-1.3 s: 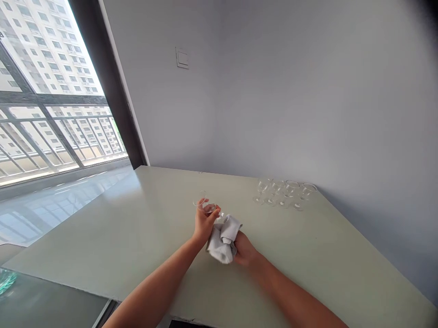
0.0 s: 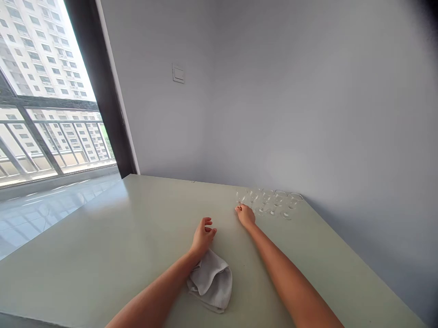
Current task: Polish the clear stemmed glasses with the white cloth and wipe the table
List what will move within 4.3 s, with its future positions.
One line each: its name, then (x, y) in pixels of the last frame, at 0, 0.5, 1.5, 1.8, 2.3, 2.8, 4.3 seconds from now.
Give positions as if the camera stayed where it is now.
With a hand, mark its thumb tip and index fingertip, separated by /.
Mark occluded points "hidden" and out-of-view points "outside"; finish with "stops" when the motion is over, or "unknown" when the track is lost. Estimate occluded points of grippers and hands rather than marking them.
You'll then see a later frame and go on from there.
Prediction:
white cloth: (211, 281) (211, 281) (221, 221) (211, 236) (217, 214) (144, 199) (215, 266)
left hand: (214, 229)/(212, 221) (215, 230)/(213, 223) (198, 214)/(198, 214) (187, 210)/(185, 208) (229, 231)/(228, 219) (160, 203)/(156, 198) (197, 274)/(195, 260)
right hand: (238, 208)/(237, 211) (240, 207)/(239, 207) (222, 210)/(218, 208) (226, 252)/(219, 242) (248, 244)/(243, 244) (248, 247)/(243, 246) (200, 290)/(202, 258)

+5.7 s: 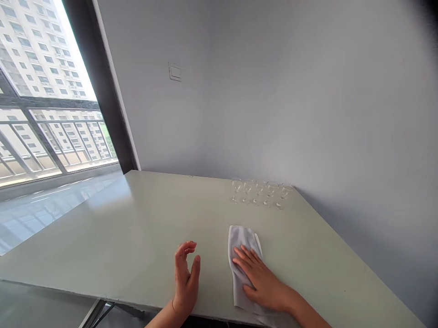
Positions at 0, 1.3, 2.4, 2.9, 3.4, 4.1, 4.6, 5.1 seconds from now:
white cloth: (246, 269) (217, 258) (216, 257) (216, 259) (217, 262) (216, 261) (219, 258) (219, 258)
clear stemmed glass: (235, 190) (235, 191) (156, 189) stops
clear stemmed glass: (246, 191) (246, 191) (246, 191) (246, 191) (243, 193) (190, 193) (152, 193) (152, 195)
left hand: (196, 258)/(189, 245) (238, 193)/(234, 190) (158, 186)/(157, 186) (228, 201)/(225, 194) (244, 194)/(243, 194) unknown
right hand: (249, 286)/(234, 262) (221, 238)/(215, 238) (219, 238)/(214, 238) (219, 238)/(214, 237) (221, 238)/(216, 238) (219, 237)/(214, 238) (228, 224)/(225, 220) (252, 196)/(258, 191)

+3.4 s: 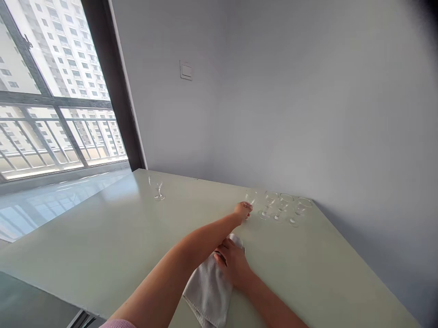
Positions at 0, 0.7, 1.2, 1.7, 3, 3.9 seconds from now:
clear stemmed glass: (250, 203) (192, 198) (151, 195) (148, 197) stops
clear stemmed glass: (268, 205) (268, 205) (268, 205) (270, 207) (139, 213) (137, 207)
right hand: (219, 254)/(214, 253) (217, 254)/(212, 253) (229, 240)/(226, 234) (261, 207)/(267, 202) (240, 234)/(246, 219) (271, 212)/(277, 207)

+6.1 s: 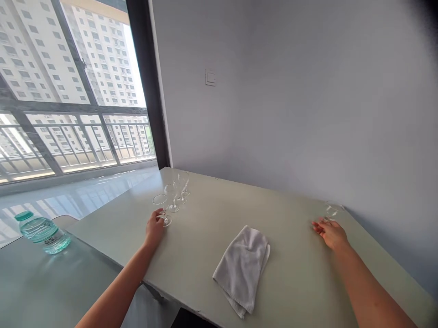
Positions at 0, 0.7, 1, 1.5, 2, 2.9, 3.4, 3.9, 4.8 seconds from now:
white cloth: (242, 269) (242, 269) (242, 269) (242, 269) (242, 269) (211, 229) (272, 207) (376, 261) (247, 248)
clear stemmed glass: hidden (258, 215) (215, 244) (152, 227) (153, 220) stops
left hand: (161, 220)/(163, 210) (189, 231)/(191, 224) (222, 258)/(222, 250) (160, 227)/(156, 226) (159, 225)/(156, 222) (210, 278)/(216, 271) unknown

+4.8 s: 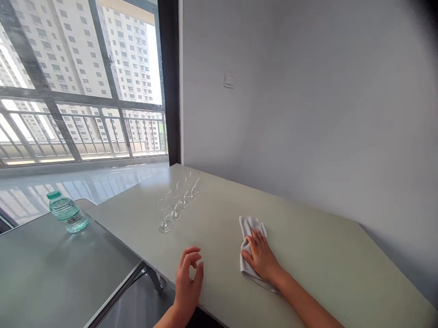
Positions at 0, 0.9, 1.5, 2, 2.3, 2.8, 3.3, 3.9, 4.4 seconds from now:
white cloth: (254, 251) (256, 243) (272, 235) (255, 253) (273, 253) (269, 250) (269, 247) (268, 245) (263, 242)
clear stemmed glass: (164, 216) (170, 219) (241, 222) (236, 223) (253, 229) stops
left hand: (198, 262)/(198, 259) (180, 219)/(171, 213) (241, 226)/(239, 214) (238, 232)/(244, 222) (245, 232)/(248, 220) (248, 238)/(248, 222) (248, 240)/(248, 227) (247, 234)/(248, 224) (246, 233)/(248, 224)
right hand: (245, 251)/(246, 240) (259, 233)/(255, 241) (270, 234)/(270, 238) (243, 243)/(240, 228) (259, 232)/(253, 235) (256, 237)/(253, 237) (255, 241)/(254, 240) (259, 233)/(255, 233) (259, 231)/(256, 232)

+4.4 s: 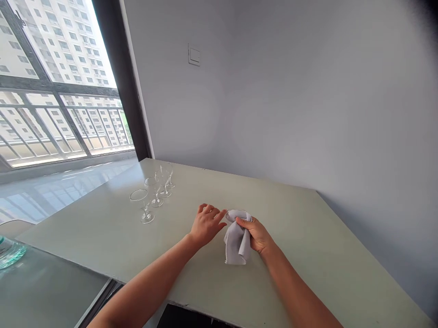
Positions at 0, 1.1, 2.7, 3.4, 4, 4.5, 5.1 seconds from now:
white cloth: (237, 238) (236, 227) (219, 243) (228, 245) (219, 228) (225, 243) (229, 237)
clear stemmed glass: (233, 217) (221, 225) (237, 214) (218, 213) (205, 210) (201, 207) (280, 201)
left hand: (225, 222)/(227, 212) (217, 224)/(220, 237) unknown
right hand: (237, 218)/(235, 220) (236, 235)/(227, 230) (228, 219)/(223, 214) (224, 225)/(221, 226) (221, 236)/(214, 232) (215, 216)/(214, 210) (272, 203)/(270, 209)

